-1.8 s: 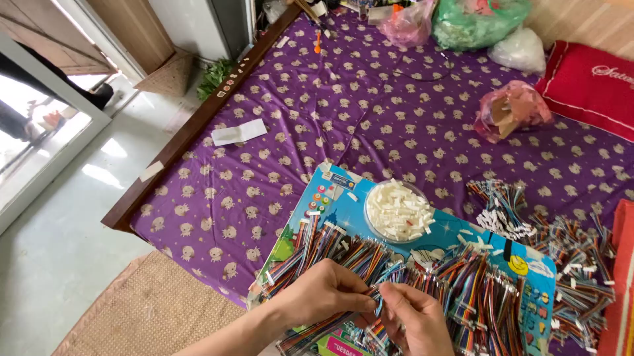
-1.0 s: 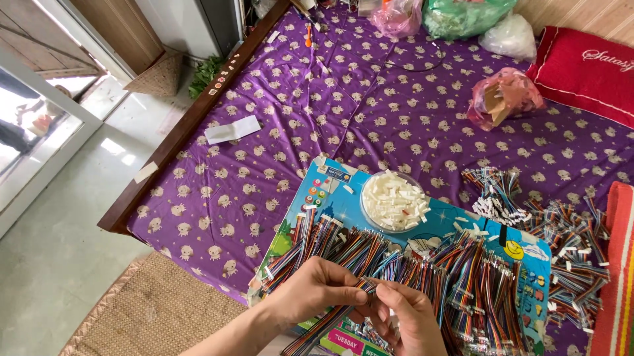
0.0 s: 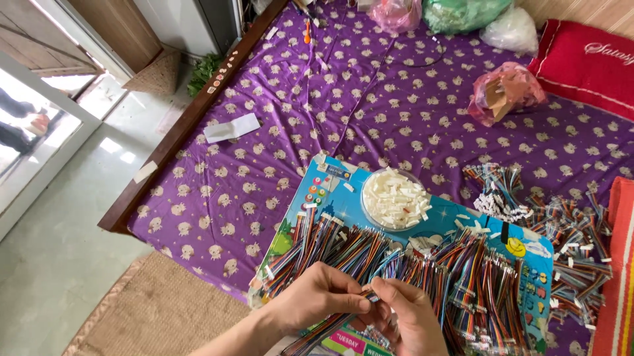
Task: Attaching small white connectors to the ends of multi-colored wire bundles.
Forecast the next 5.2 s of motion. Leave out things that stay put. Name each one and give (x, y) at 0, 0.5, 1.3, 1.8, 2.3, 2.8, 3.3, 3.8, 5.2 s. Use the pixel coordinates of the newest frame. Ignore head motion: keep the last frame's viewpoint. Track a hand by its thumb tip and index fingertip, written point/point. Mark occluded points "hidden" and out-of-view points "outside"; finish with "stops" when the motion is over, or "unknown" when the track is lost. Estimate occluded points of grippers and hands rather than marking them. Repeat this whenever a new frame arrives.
multi-colored wire bundle: (325, 326) (320, 331) hidden hidden (329, 302) (325, 309) (321, 310) (315, 301) (314, 303)
handful of small white connectors: hidden hidden (398, 292) (391, 305) (394, 306) (397, 319) (405, 329) (410, 329) (405, 324)
small white connector: hidden hidden hidden hidden (381, 279) (386, 288) (374, 295) (376, 301) (372, 305)
left hand: (370, 306)/(368, 314) (372, 298)/(373, 309) (366, 302)/(369, 301) (372, 292)/(375, 298) (370, 285)/(373, 292) (376, 301)/(374, 310) (374, 307)/(364, 321) (367, 302)/(364, 314) (366, 309)/(358, 317)
right hand: (374, 278)/(364, 289) (371, 278)/(361, 281) (391, 272)/(383, 265) (385, 277)/(379, 263) (387, 279)/(378, 268) (378, 293)/(373, 278) (380, 300)/(374, 293) (383, 301)/(376, 298) (376, 307)/(370, 302)

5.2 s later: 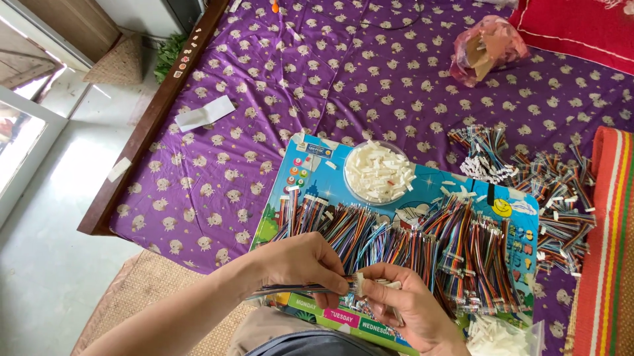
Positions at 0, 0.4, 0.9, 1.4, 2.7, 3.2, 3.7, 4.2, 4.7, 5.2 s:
multi-colored wire bundle: (299, 289) (304, 285) (303, 280) (304, 274) (301, 232) stops
multi-colored wire bundle: hidden hidden hidden hidden hidden hidden (342, 243) (368, 257) (346, 259) (345, 300)
handful of small white connectors: (393, 300) (384, 283) (378, 285) (378, 278) (365, 296) (364, 295) (363, 297) (376, 319) (375, 313) hidden
small white connector: (360, 284) (357, 272) (351, 274) (352, 265) (328, 211) stops
left hand: (350, 292)/(343, 300) (348, 283)/(339, 295) (340, 283)/(330, 300) (343, 271)/(327, 289) (317, 254)/(325, 246) (315, 265)/(317, 254) (315, 251)/(323, 254) (365, 282)/(352, 302) (351, 216)/(364, 222) (381, 284)/(378, 294)
right hand: (362, 286)/(357, 281) (354, 279)/(352, 277) (348, 280)/(345, 279) (351, 272)/(350, 269) (350, 269)/(338, 271) (348, 268)/(336, 268) (348, 268)/(337, 271) (352, 294)/(357, 308) (338, 310)/(365, 335) (381, 260)/(389, 284)

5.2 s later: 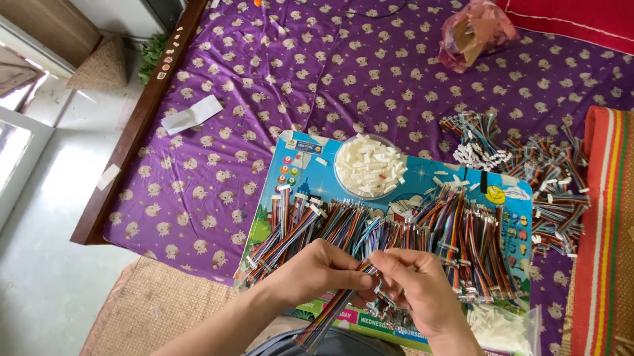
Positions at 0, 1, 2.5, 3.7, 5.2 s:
multi-colored wire bundle: (338, 301) (329, 307) (318, 300) (302, 293) (300, 298)
small white connector: hidden hidden (379, 271) (362, 285) (359, 285)
left hand: (373, 283)/(371, 293) (370, 286)/(370, 297) (360, 278)/(362, 294) (347, 292)/(344, 304) (347, 296)/(340, 308)
right hand: (374, 257)/(383, 281) (368, 265)/(356, 267) (368, 278)/(360, 255) (369, 286)/(361, 278) (360, 292)/(358, 284)

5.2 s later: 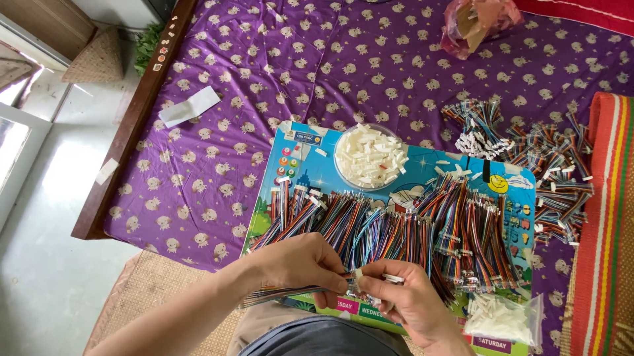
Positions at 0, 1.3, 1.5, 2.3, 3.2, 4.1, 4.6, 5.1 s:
multi-colored wire bundle: (299, 291) (304, 269) (306, 264) (298, 225) stops
multi-colored wire bundle: hidden hidden hidden hidden (354, 238) (330, 290) stops
handful of small white connectors: (389, 287) (389, 267) (384, 264) (411, 263) (378, 305) (395, 275) (395, 283) (392, 285)
small white connector: (359, 277) (360, 261) (355, 257) (319, 200) stops
left hand: (347, 289)/(340, 300) (349, 268)/(335, 283) (347, 260)/(334, 271) (303, 216)/(306, 198) (350, 271)/(346, 246) (373, 263)/(372, 273) (371, 268)/(367, 277) (361, 266)/(362, 274)
right hand: (360, 284)/(359, 276) (357, 264)/(357, 259) (351, 254)/(350, 258) (408, 229)/(396, 234) (361, 278)/(363, 294) (370, 242)/(357, 244) (376, 250)/(374, 269) (370, 254)/(355, 255)

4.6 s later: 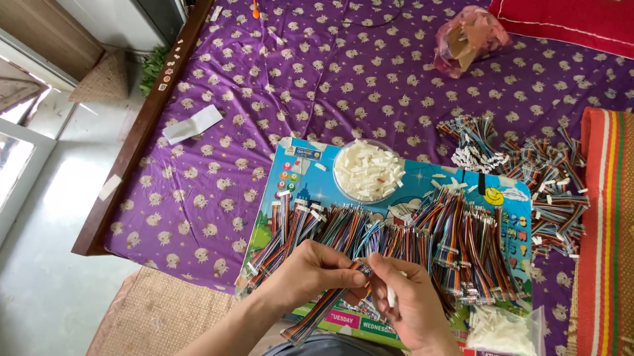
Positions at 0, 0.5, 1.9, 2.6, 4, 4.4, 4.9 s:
multi-colored wire bundle: (325, 302) (324, 302) (319, 314) (315, 302) (299, 300) (301, 295) (303, 292)
handful of small white connectors: (391, 294) (388, 297) (388, 301) (384, 314) (398, 310) (390, 305) (392, 298)
left hand: (366, 279)/(363, 288) (358, 277)/(359, 285) (358, 298)/(356, 310) (359, 290)/(362, 296) (351, 300)/(343, 310) (351, 291)/(343, 302) (346, 289)/(330, 308)
right hand: (373, 261)/(371, 281) (366, 266)/(353, 267) (372, 276)/(360, 257) (364, 286)/(357, 276) (365, 294)/(360, 288) (358, 288)/(354, 287) (354, 289)/(354, 286)

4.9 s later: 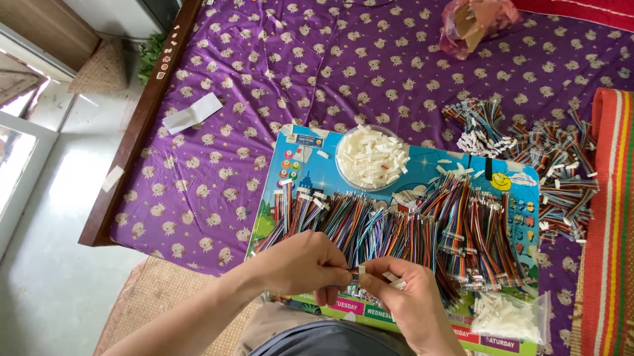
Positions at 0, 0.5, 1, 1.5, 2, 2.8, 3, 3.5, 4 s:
multi-colored wire bundle: (305, 283) (308, 265) (289, 223) stops
multi-colored wire bundle: hidden hidden hidden (390, 260) (357, 242) (337, 303) (335, 294) (330, 287) (326, 293)
handful of small white connectors: (396, 287) (399, 297) (437, 293) (413, 314) (389, 335) (407, 304) (403, 305) (392, 283) (395, 298)
small white connector: (362, 271) (369, 265) (321, 209) (317, 215) stops
left hand: (349, 279)/(333, 298) (353, 271)/(346, 270) (307, 220)/(310, 225) (368, 282)/(358, 292) (362, 292)/(368, 300) (386, 273)/(364, 293) (373, 270)/(376, 281) (363, 266)/(367, 276) (364, 284)/(361, 296)
right hand: (358, 278)/(357, 275) (371, 265)/(369, 261) (429, 244)/(411, 258) (414, 283)/(415, 307) (362, 296)/(355, 300) (381, 251)/(377, 275) (385, 253)/(367, 259) (390, 256)/(372, 246) (371, 277)/(362, 256)

